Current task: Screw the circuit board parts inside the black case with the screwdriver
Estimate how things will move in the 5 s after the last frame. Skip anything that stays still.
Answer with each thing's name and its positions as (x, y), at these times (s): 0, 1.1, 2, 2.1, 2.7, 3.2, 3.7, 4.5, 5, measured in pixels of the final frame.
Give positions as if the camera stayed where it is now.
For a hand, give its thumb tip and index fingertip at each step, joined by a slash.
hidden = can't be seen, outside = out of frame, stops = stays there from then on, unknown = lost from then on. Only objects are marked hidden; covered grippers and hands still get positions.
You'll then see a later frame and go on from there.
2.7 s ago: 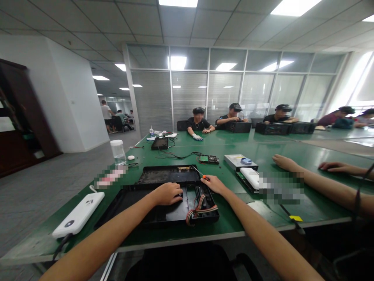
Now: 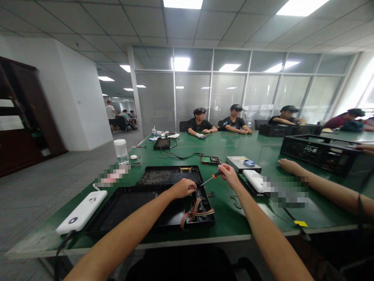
black case half with ribbon cable: (155, 208) (155, 208) (155, 208) (155, 208) (155, 208) (155, 208) (153, 211) (158, 197) (155, 176)
shallow black case half with small circuit board: (171, 177) (171, 177) (171, 177) (171, 177) (171, 177) (171, 177) (170, 178) (168, 166) (164, 197)
orange and black screwdriver: (213, 177) (205, 177) (198, 175) (205, 176) (209, 164) (210, 180) (213, 251) (202, 210) (204, 196)
left hand: (194, 191)/(196, 191) (194, 191)/(196, 191) (192, 191)/(195, 192) (193, 191)/(196, 191) (183, 190)/(184, 192) (167, 198)/(164, 201) (173, 186)/(170, 184) (171, 180)/(170, 176) (164, 223)/(162, 219)
right hand: (219, 167)/(220, 171) (203, 175)/(208, 178) (194, 168)/(198, 171) (204, 165)/(206, 171) (210, 172)/(209, 171) (203, 179)/(208, 186) (216, 238)/(211, 230) (207, 207)/(204, 205) (203, 191)/(199, 188)

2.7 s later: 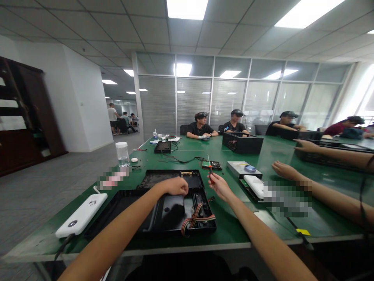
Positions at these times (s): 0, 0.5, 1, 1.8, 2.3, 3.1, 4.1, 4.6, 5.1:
black case half with ribbon cable: (156, 212) (156, 212) (155, 215) (160, 201) (157, 180) stops
shallow black case half with small circuit board: (172, 181) (172, 181) (172, 181) (170, 169) (166, 201) (162, 210) stops
orange and black screwdriver: (210, 168) (211, 184) (215, 258) (203, 215) (206, 201) (208, 183) stops
left hand: (184, 194)/(185, 196) (169, 202)/(165, 204) (174, 189)/(171, 188) (173, 183)/(172, 179) (166, 227)/(164, 223) unknown
right hand: (211, 176)/(210, 176) (205, 183)/(210, 191) (218, 244)/(213, 236) (208, 212)/(206, 210) (204, 196)/(200, 193) (207, 186)/(209, 190) stops

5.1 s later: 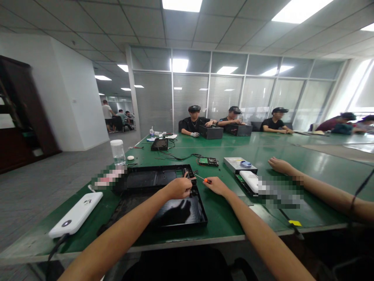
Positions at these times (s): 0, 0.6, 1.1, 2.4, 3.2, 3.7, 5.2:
left hand: (188, 191)/(188, 192) (181, 201)/(184, 202) (182, 200)/(181, 204) (193, 191)/(193, 192) (194, 193)/(193, 195) (195, 193)/(193, 195) (193, 192)/(195, 192)

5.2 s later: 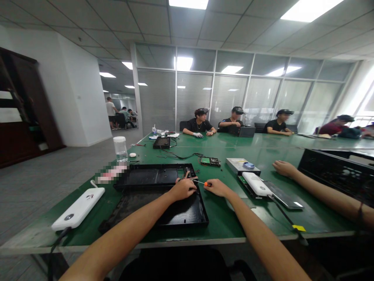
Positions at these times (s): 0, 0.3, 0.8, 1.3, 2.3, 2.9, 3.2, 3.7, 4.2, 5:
orange and black screwdriver: (205, 183) (205, 182) (207, 175) (207, 180) (207, 178) (208, 179) (207, 179) (208, 179) (208, 181) (214, 172)
left hand: (195, 191)/(197, 192) (194, 189)/(197, 191) (193, 186)/(194, 187) (190, 185)/(191, 186) (192, 186)/(197, 184) (195, 190)/(197, 190) (195, 192)/(196, 192) (196, 192)/(195, 194) (196, 192)/(195, 195) (195, 183)/(192, 185)
right hand: (206, 188)/(208, 189) (206, 186)/(208, 186) (216, 169)/(216, 172) (213, 170)/(214, 174) (215, 170)/(214, 174) (214, 170)/(214, 174) (214, 171)/(214, 173) (214, 171)/(215, 174) (216, 169)/(215, 175) (226, 165)/(223, 170)

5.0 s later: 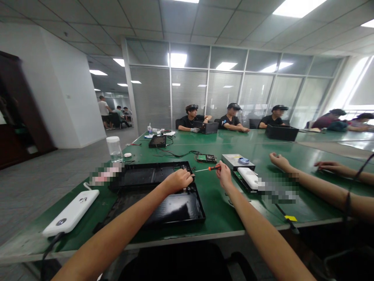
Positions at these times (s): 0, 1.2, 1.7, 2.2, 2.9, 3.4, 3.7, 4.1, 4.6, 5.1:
black case half with ribbon cable: (151, 176) (153, 175) (153, 161) (157, 201) (149, 202) stops
shallow black case half with small circuit board: (155, 205) (157, 213) (159, 187) (167, 172) stops
orange and black screwdriver: (210, 169) (202, 237) (191, 195) (204, 174) (203, 172) (198, 174) (201, 172) (201, 171) (203, 163) (203, 175)
left hand: (190, 180)/(188, 182) (161, 185)/(157, 184) (168, 179)/(165, 174) (165, 230)/(159, 223) (175, 191)/(179, 188) (177, 195)/(178, 198) (188, 185)/(190, 186) stops
right hand: (222, 162)/(218, 167) (211, 237)/(207, 232) (195, 199)/(195, 197) (205, 178)/(204, 172) (201, 175)/(202, 178) (198, 178)/(199, 180) (200, 175)/(201, 180) (201, 176)/(202, 177) (213, 165)/(211, 165) (210, 167)/(210, 170)

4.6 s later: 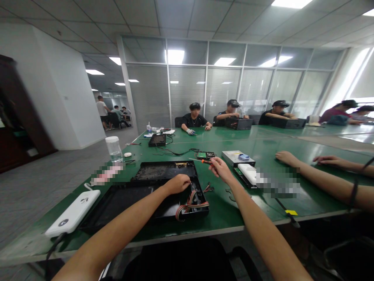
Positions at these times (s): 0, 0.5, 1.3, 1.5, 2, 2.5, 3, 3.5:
orange and black screwdriver: (203, 161) (203, 172) (198, 172) (192, 172) (191, 171) (200, 170) (223, 159) (200, 217)
left hand: (189, 184)/(190, 185) (190, 184)/(192, 183) (189, 185)/(191, 184) (189, 185)/(190, 185) (188, 185)/(190, 185) (189, 185)/(191, 184) (178, 188)/(178, 189) (175, 173)/(175, 166)
right hand: (213, 162)/(211, 162) (210, 164)/(210, 167) (201, 169)/(206, 167) (193, 173)/(193, 168) (187, 163)/(195, 162) (205, 159)/(207, 166) (215, 163)/(218, 165) (208, 219)/(206, 214)

